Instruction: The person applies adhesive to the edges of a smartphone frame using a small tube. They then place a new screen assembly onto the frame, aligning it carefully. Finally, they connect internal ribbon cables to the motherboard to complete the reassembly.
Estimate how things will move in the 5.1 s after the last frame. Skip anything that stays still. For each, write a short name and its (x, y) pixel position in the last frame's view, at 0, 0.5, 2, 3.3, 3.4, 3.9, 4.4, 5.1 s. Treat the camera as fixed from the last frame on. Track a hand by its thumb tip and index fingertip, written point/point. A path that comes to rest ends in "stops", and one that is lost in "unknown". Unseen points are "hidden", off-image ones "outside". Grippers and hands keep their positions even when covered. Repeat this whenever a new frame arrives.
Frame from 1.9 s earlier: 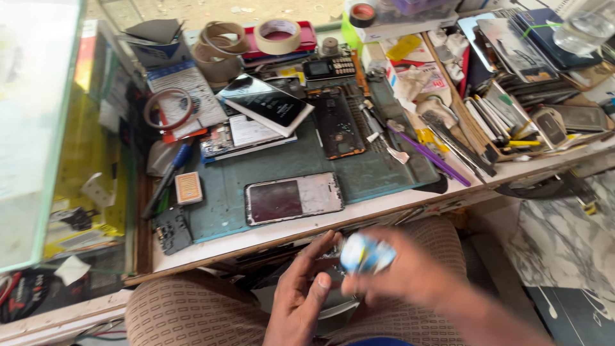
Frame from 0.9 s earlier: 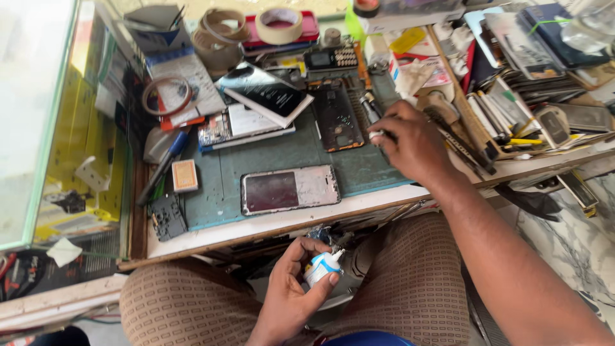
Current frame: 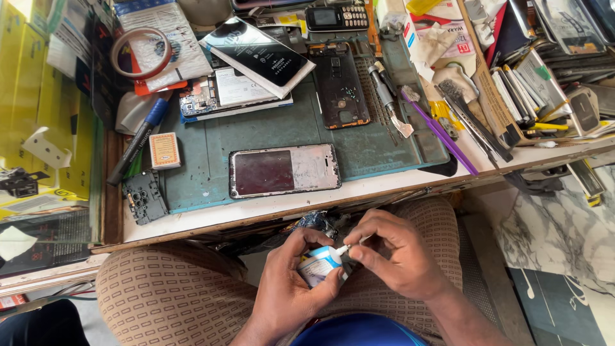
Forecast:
blue and white glue tube: (320, 263) (321, 259) (319, 265) (406, 73) stops
small white glue cap: (365, 238) (343, 247) (361, 245) (421, 92) stops
left hand: (340, 274)/(328, 246) (336, 270)/(323, 245) (335, 276)/(325, 251) (352, 296)/(353, 270) (352, 289)/(352, 264) (367, 279)/(349, 254) (367, 286)/(365, 281) (356, 267)/(340, 277)
right hand: (354, 252)/(350, 245) (345, 239)/(356, 251) (361, 250)/(354, 244) (432, 90)/(446, 87) (438, 136)/(442, 138) (364, 282)/(348, 268) (394, 250)/(394, 267) (396, 238)/(395, 262)

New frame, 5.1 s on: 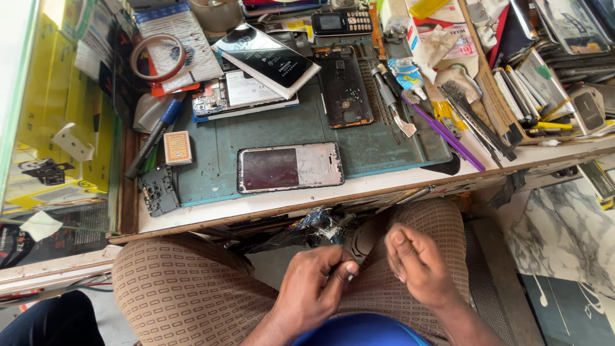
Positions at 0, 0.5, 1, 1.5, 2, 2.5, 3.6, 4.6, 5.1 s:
left hand: (357, 263)/(342, 273) (355, 282)/(357, 272) (355, 279)/(325, 290) (340, 293)/(343, 284) (335, 288)/(329, 283) (332, 288)/(324, 283) (337, 288)/(331, 284) (337, 288)/(330, 283) (335, 281)/(328, 278)
right hand: (397, 237)/(397, 261) (375, 256)/(362, 246) (373, 245)/(385, 240) (371, 249)/(352, 238) (312, 185)/(278, 170) (310, 169)/(293, 167) (290, 162)/(284, 159) (282, 163)/(286, 150) (522, 185)/(521, 189)

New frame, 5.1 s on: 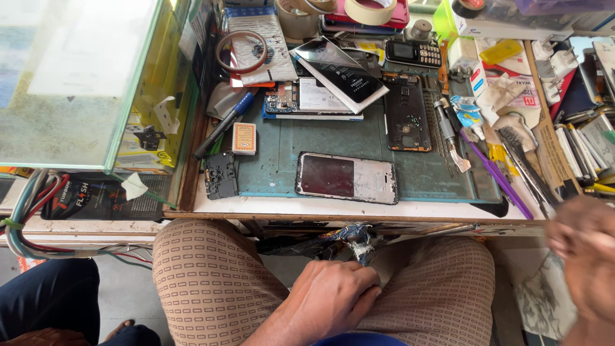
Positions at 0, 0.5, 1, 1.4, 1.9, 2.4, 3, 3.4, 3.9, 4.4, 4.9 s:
new black screen assembly: (338, 71) (338, 71) (338, 71) (338, 71) (338, 71) (329, 63) (411, 41) (495, 166) (534, 190) (515, 199) (526, 197)
left hand: (375, 292)/(367, 289) (392, 300)/(373, 289) (398, 315)/(393, 288) (370, 298)/(361, 292) (383, 307)/(352, 299) (374, 306)/(351, 297) (365, 277)/(348, 271) (359, 244)/(348, 234) (298, 214)/(288, 131) (296, 212)/(299, 148) (335, 203)/(326, 138)
right hand: (577, 235)/(575, 239) (391, 292)/(389, 277) (374, 331)/(375, 330) (402, 286)/(424, 283) (352, 90)/(359, 74) (330, 93)/(347, 52) (435, 82)/(416, 49) (508, 212)/(464, 149) (532, 232)/(494, 165) (516, 239)/(484, 175) (523, 240)/(497, 169)

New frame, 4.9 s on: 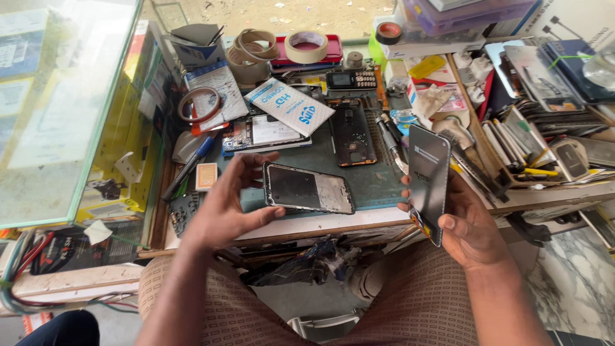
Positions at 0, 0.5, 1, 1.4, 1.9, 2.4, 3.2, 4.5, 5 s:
smartphone frame with dark and silver interior: (307, 189) (301, 182) (295, 186) (293, 188) (293, 188) (294, 190) (293, 189) (318, 177) (315, 174)
new black screen assembly: (428, 183) (403, 169) (361, 171) (353, 176) (349, 181) (345, 184) (290, 178) (281, 165) (282, 164)
left hand: (284, 214)/(270, 160) (287, 197)/(263, 149) (271, 197)/(262, 149) (268, 199)/(263, 150) (269, 198)/(263, 151) (270, 198)/(264, 153) (280, 188)/(274, 149) (287, 158)/(289, 126) (285, 160)/(289, 128)
right hand: (445, 220)/(425, 163) (419, 213)/(410, 149) (392, 218)/(386, 151) (387, 223)/(380, 152) (384, 226)/(377, 150) (381, 230)/(371, 152) (340, 217)/(330, 154) (344, 197)/(338, 138) (339, 201)/(330, 141)

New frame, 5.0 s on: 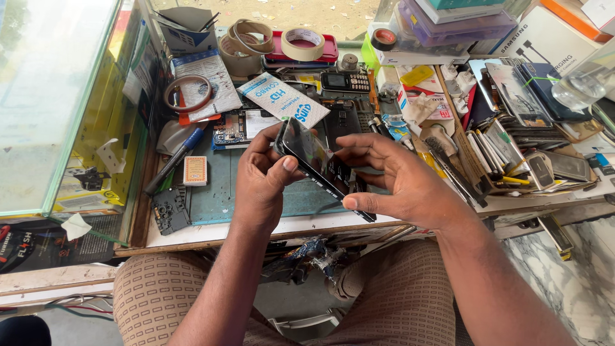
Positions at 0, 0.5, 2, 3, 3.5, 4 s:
smartphone frame with dark and silver interior: (317, 177) (313, 178) (311, 188) (295, 179) (294, 180) (295, 192)
new black screen assembly: (326, 166) (321, 168) (319, 180) (298, 171) (302, 171) (310, 180)
left hand: (294, 160)/(292, 127) (292, 162)/(290, 128) (293, 166)/(289, 133) (246, 150)/(274, 149) (242, 150)/(280, 151) (257, 159)/(303, 159)
right hand: (349, 206)/(339, 144) (344, 208)/(335, 152) (338, 221)/(321, 171) (347, 202)/(330, 171) (347, 203)/(345, 164) (344, 217)/(343, 185)

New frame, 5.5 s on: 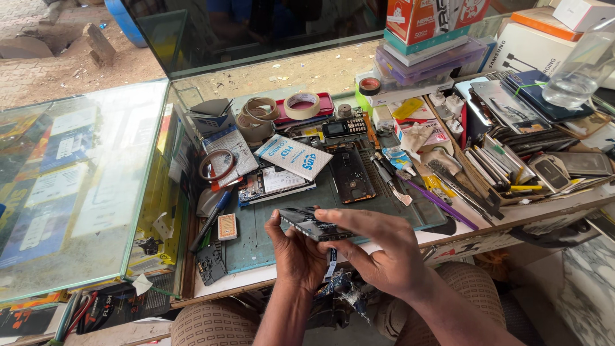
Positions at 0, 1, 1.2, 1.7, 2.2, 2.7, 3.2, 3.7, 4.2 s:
smartphone frame with dark and silver interior: (309, 232) (309, 235) (302, 232) (296, 244) (283, 237) (298, 251) (296, 252) (295, 253) (323, 274)
new black screen assembly: (312, 222) (311, 224) (306, 221) (299, 230) (285, 224) (306, 236) (302, 237) (302, 238) (331, 261)
left hand: (270, 211)/(317, 210) (257, 216)/(304, 207) (251, 213)/(300, 202) (242, 222)/(287, 200) (227, 218)/(270, 195) (252, 224)/(289, 196) (249, 221)/(288, 197) (250, 224)/(289, 199) (296, 259)/(312, 204)
right hand: (328, 249)/(330, 218) (333, 244)/(358, 196) (340, 237)/(374, 189) (359, 253)/(376, 190) (402, 255)/(405, 246) (396, 267)/(385, 256) (409, 252)/(400, 238) (395, 259)/(377, 236) (376, 274)/(363, 297)

